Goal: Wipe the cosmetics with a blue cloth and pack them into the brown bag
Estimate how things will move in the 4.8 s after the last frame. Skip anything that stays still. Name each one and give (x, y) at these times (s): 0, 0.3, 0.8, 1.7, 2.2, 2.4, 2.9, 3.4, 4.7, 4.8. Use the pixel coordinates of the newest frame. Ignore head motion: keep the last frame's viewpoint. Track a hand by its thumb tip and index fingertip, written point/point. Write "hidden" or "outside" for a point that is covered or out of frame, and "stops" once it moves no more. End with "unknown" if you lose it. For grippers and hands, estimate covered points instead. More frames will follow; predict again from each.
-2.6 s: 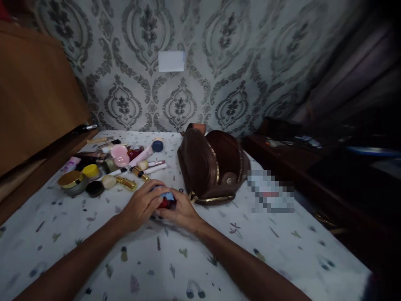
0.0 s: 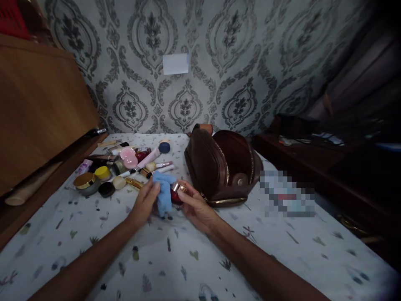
red jar with rose-gold lid: (177, 192) (175, 197) (164, 204) (168, 195) (170, 194) (172, 197) (170, 197) (170, 195) stops
blue cloth: (164, 191) (165, 187) (154, 182) (159, 185) (155, 186) (166, 190) (156, 192) (159, 190) stops
left hand: (159, 181)/(166, 182) (166, 190)/(170, 181) (155, 174)/(157, 177) (163, 184)/(164, 184) (156, 188)/(163, 182) (163, 197)/(172, 192) (161, 191)/(161, 193) (161, 192)/(164, 193) (162, 193)/(163, 189) (163, 195)/(163, 191)
right hand: (178, 192)/(175, 181) (174, 197)/(171, 183) (165, 211)/(167, 189) (169, 200)/(169, 184) (170, 197)/(175, 189) (169, 199)/(173, 183) (167, 200)/(170, 192) (170, 200)/(171, 184) (171, 197)/(172, 182) (171, 196)/(173, 184)

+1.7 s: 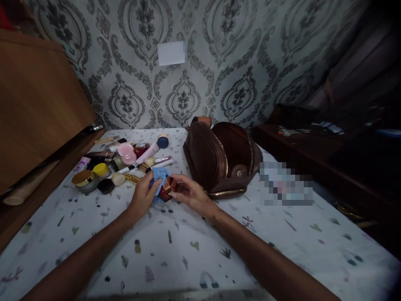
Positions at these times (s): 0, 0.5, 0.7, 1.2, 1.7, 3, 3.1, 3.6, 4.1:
red jar with rose-gold lid: (168, 189) (169, 188) (172, 191) (169, 191) (169, 189) (169, 187) (171, 187) (173, 188) (177, 184)
blue cloth: (159, 179) (154, 180) (166, 183) (156, 186) (158, 184) (156, 184) (158, 184) (162, 186) (168, 192)
left hand: (162, 178)/(164, 178) (155, 183)/(162, 176) (162, 191)/(171, 186) (161, 185)/(161, 187) (160, 186)/(163, 187) (162, 187)/(162, 183) (162, 189)/(163, 185) (163, 194)/(162, 195) (157, 197)/(174, 196)
right hand: (169, 194)/(168, 178) (169, 190)/(174, 183) (169, 192)/(173, 177) (166, 193)/(170, 186) (169, 193)/(170, 178) (170, 190)/(171, 176) (170, 189)/(172, 177) (172, 187)/(173, 176) (179, 175)/(176, 181)

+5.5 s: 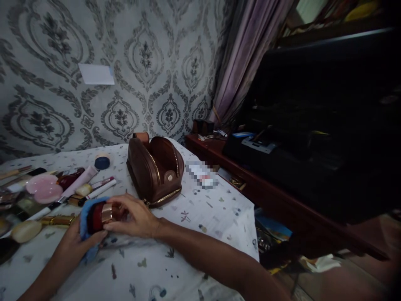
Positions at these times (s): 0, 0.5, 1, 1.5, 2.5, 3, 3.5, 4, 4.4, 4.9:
red jar with rose-gold lid: (105, 217) (104, 216) (106, 214) (111, 213) (106, 214) (103, 221) (99, 225) (101, 225) (109, 216) (105, 220)
blue cloth: (88, 224) (92, 220) (97, 217) (101, 214) (94, 219) (99, 211) (94, 212) (95, 210) (101, 210) (83, 230)
right hand: (101, 233)/(102, 204) (103, 223)/(109, 203) (104, 217)/(112, 204) (104, 216)/(112, 205) (103, 221)/(108, 203) (98, 232)/(103, 208) (97, 230)/(100, 211) (97, 230)/(102, 210) (98, 230)/(103, 207) (100, 234)/(102, 209)

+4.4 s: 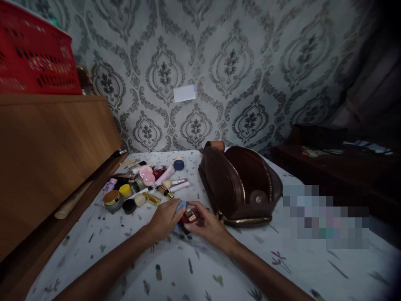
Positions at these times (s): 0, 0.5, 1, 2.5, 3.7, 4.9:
blue cloth: (181, 207) (168, 217) stops
left hand: (184, 206)/(182, 213) (170, 211)/(168, 200) (121, 194)/(123, 187) (125, 172)/(127, 168) (183, 164)/(183, 157) (147, 182)/(146, 174)

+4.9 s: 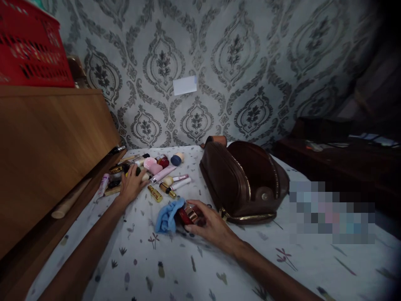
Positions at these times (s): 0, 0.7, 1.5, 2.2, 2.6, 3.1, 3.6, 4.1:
blue cloth: (169, 216) (169, 216) (169, 216) (180, 214) (177, 210) (178, 212) (179, 209) (178, 205)
gold cosmetic tube: (155, 193) (165, 202) (151, 193) (159, 184) stops
left hand: (148, 180)/(146, 171) (156, 198)/(166, 192) (156, 194)/(160, 188) (182, 218)/(186, 203) (185, 219)/(181, 212) (184, 223)/(185, 206) (181, 221)/(182, 211) (180, 217)/(182, 204)
right hand: (186, 227)/(185, 204) (185, 228)/(185, 204) (186, 227)/(186, 203) (186, 227)/(188, 199) (186, 226)/(188, 198) (191, 220)/(186, 201) (189, 217)/(185, 202) (188, 221)/(188, 200)

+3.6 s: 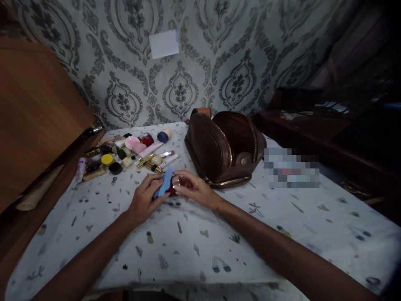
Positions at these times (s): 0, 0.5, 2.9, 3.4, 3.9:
red jar with rose-gold lid: (175, 186) (174, 182) (180, 181) (192, 174) (233, 147)
blue cloth: (165, 182) (163, 179) (172, 192) (168, 187) (165, 183)
left hand: (167, 192)/(168, 184) (166, 190)/(168, 177) (173, 158)/(176, 170) unknown
right hand: (175, 188)/(171, 175) (174, 191)/(173, 173) (174, 203)/(176, 169) (185, 192)/(190, 162) (229, 162)/(244, 131)

